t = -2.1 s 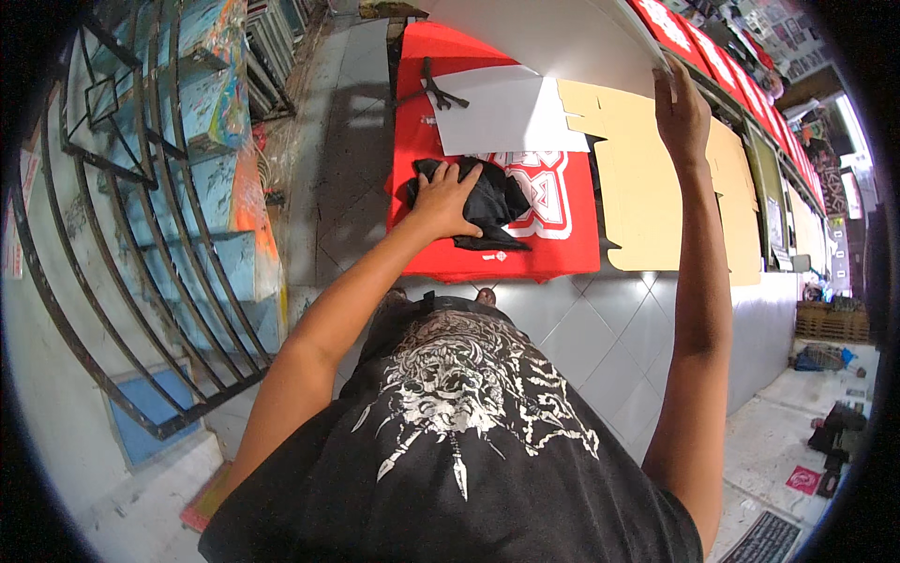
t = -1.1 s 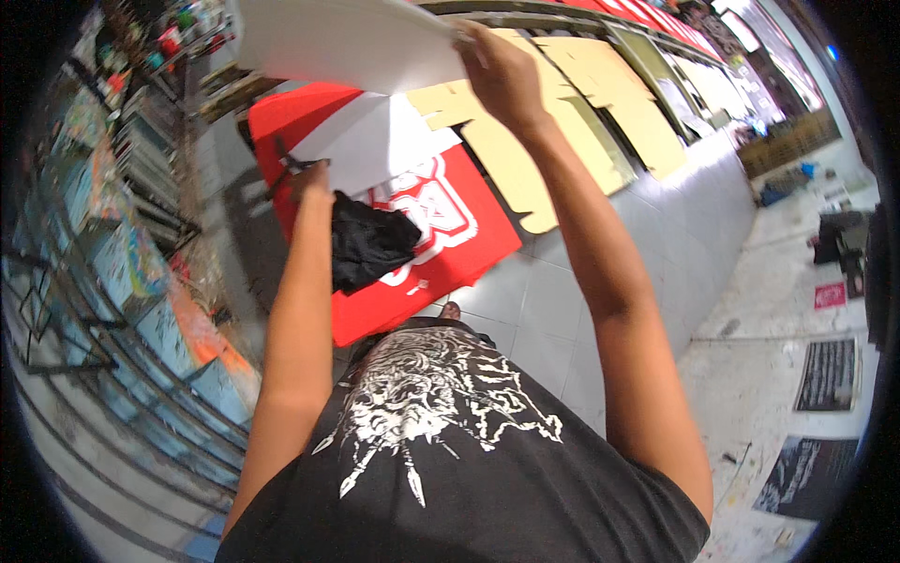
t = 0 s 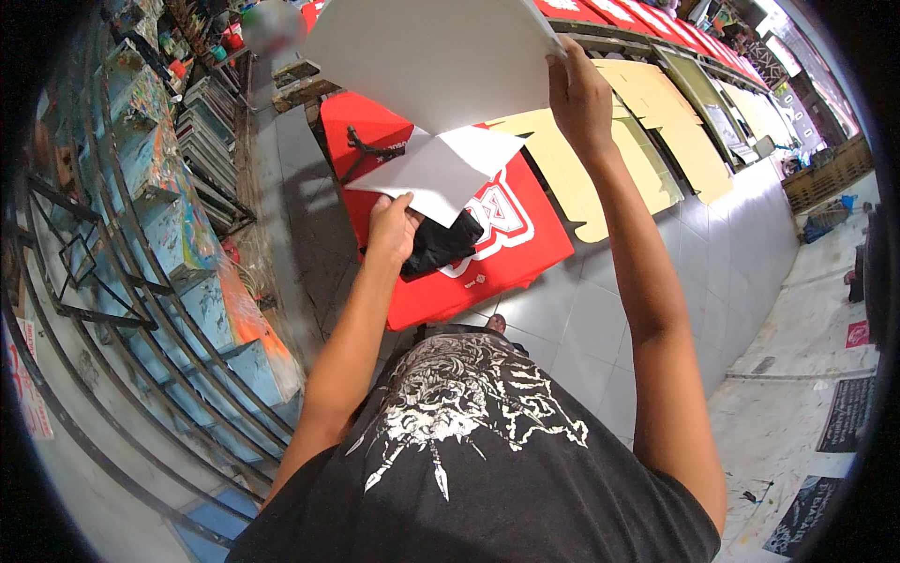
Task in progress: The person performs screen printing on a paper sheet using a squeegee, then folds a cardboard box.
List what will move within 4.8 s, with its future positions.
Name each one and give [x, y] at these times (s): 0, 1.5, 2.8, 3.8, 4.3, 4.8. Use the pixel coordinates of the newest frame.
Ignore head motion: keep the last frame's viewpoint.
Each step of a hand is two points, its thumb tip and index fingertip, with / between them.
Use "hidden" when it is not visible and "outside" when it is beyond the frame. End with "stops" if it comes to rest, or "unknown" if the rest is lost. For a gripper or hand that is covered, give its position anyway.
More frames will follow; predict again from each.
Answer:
large white printed paper: [429, 59] [402, 157] stops
blank white paper sheet: [442, 170] [648, 327] [656, 145] [685, 172] [710, 176] [650, 193]
blank white paper sheet: hidden hidden [681, 187] [677, 162] [667, 154] [614, 192]
left hand: [410, 192]/[407, 179] [582, 360]/[585, 320] [632, 169]/[625, 164] [672, 205]/[664, 204] [688, 192]/[677, 190] [633, 237]/[616, 241]
right hand: [547, 62]/[549, 41] [591, 331]/[556, 332] [726, 183]/[725, 186] [711, 186]/[702, 179] [701, 190]/[696, 197] [716, 204]/[706, 206]

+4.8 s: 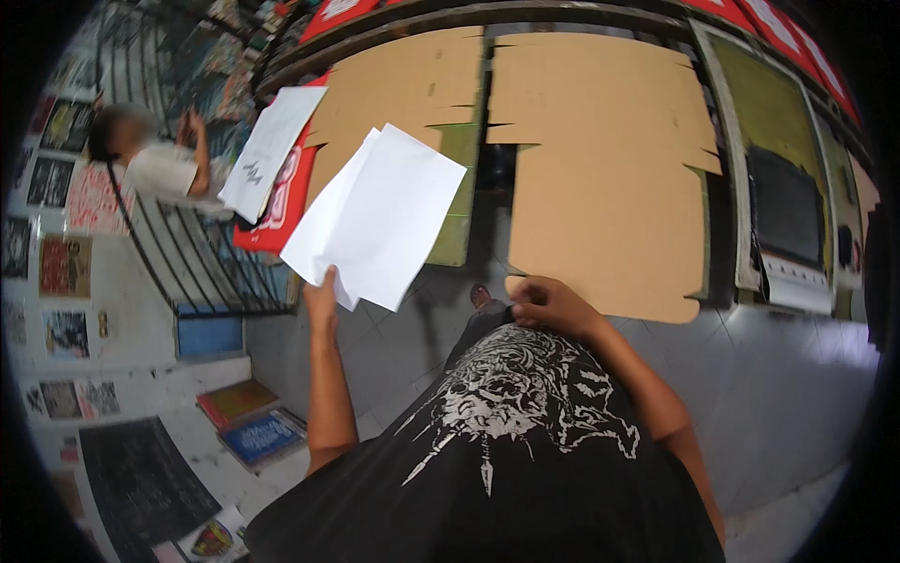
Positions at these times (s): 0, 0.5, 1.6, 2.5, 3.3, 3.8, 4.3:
blank white paper sheet: [321, 232] [230, 198] hidden hidden hidden hidden hidden
blank white paper sheet: [394, 215] [266, 181] [263, 163] stops
flat cardboard box blank: [605, 169] [605, 169] [605, 169] [610, 181] [607, 200] [610, 206] [608, 209]
left hand: [331, 266]/[324, 261] [217, 204]/[217, 200] [343, 247]/[327, 231] [527, 259]/[514, 215] [515, 298]/[493, 254] [528, 300]/[502, 255] [514, 289]/[503, 270]
right hand: [515, 311]/[514, 303] [506, 298]/[509, 287] [541, 400]/[548, 394] [691, 313]/[698, 306] [673, 309]/[693, 284] [681, 309]/[701, 285] [685, 306]/[703, 285]

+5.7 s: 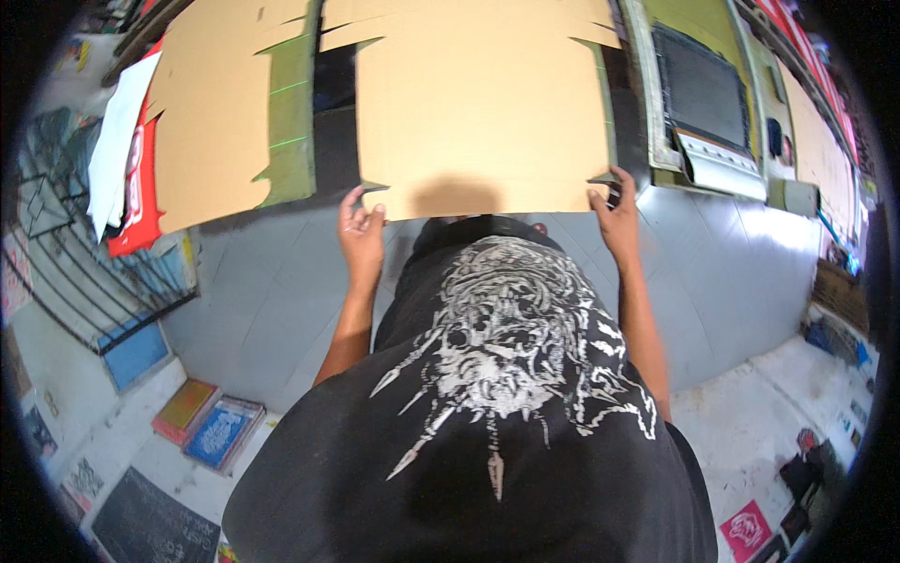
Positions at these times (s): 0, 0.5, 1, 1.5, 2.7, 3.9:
flat cardboard box blank: [481, 99] [480, 92] [485, 84] [481, 75] [518, 40] hidden
screen printing frame: [697, 77] [697, 77] [697, 77] [697, 77] [706, 73] [464, 55]
left hand: [379, 207]/[363, 189] [373, 206]/[356, 189] [369, 204]/[353, 187] [363, 204]/[347, 188] [622, 91]/[613, 101] [312, 152]/[330, 158]
right hand: [591, 193]/[611, 169] [585, 194]/[606, 170] [585, 193]/[606, 168] [581, 193]/[600, 168] [766, 158]/[749, 151] [655, 159]/[634, 147]

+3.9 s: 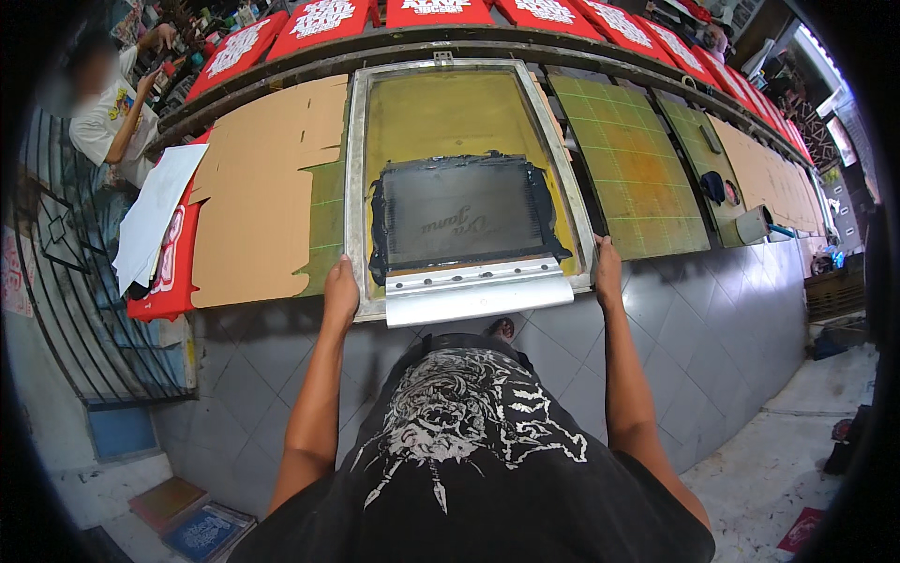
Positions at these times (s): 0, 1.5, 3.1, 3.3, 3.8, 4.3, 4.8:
aluminium squeegee: [478, 293] [478, 293] [477, 248] [475, 257] [473, 257] [460, 149] [474, 201]
left hand: [343, 257]/[354, 266] [350, 280]/[356, 276] [407, 258]/[401, 235] [410, 265]/[403, 242] [410, 262]/[400, 241] [405, 164]/[396, 141] [403, 203]/[415, 181]
right hand: [606, 237]/[591, 236] [561, 299]/[562, 265] [548, 245]/[555, 217] [544, 254]/[550, 226] [542, 249]/[548, 221] [519, 153]/[525, 127] [544, 197]/[533, 174]

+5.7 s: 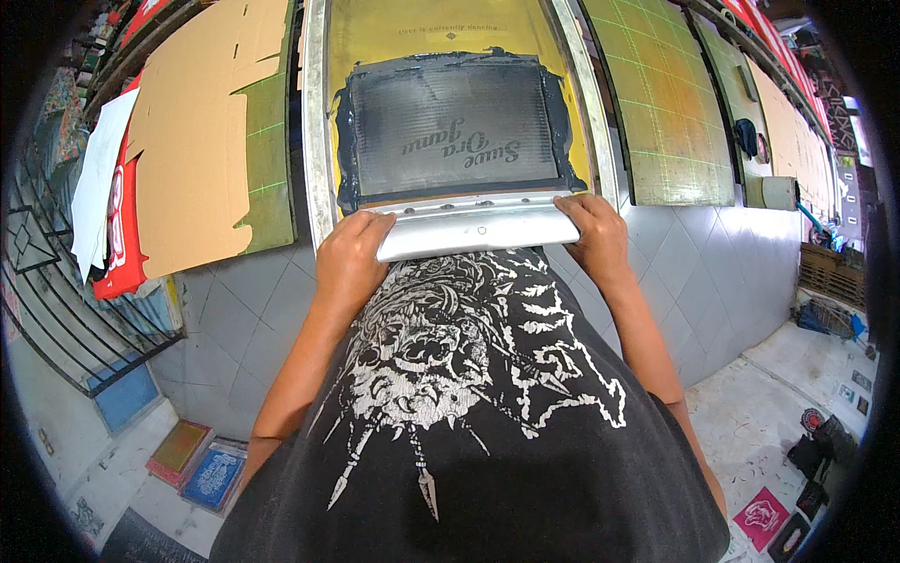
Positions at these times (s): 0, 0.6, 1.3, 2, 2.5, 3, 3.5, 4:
flat cardboard box blank: hidden hidden hidden [472, 106] [472, 106] [472, 106] [447, 108] [335, 81]
screen printing frame: [450, 101] [450, 101] [455, 89] [660, 85] [653, 81] [656, 83] stops
aluminium squeegee: [477, 228] [466, 243] [704, 195] stops
left hand: [379, 249]/[389, 217] [390, 284]/[386, 231] [303, 215]/[315, 221] [599, 150]/[582, 164] [598, 146]/[585, 160] [626, 176]/[595, 168] [424, 236]/[420, 230] [282, 276]/[276, 251]
right hand: [564, 228]/[560, 199] [549, 257]/[562, 210] [636, 182]/[620, 200] [742, 193]/[729, 201] [736, 174]/[725, 184] [738, 174]/[728, 177] [715, 254]/[715, 245] [610, 327]/[616, 313]

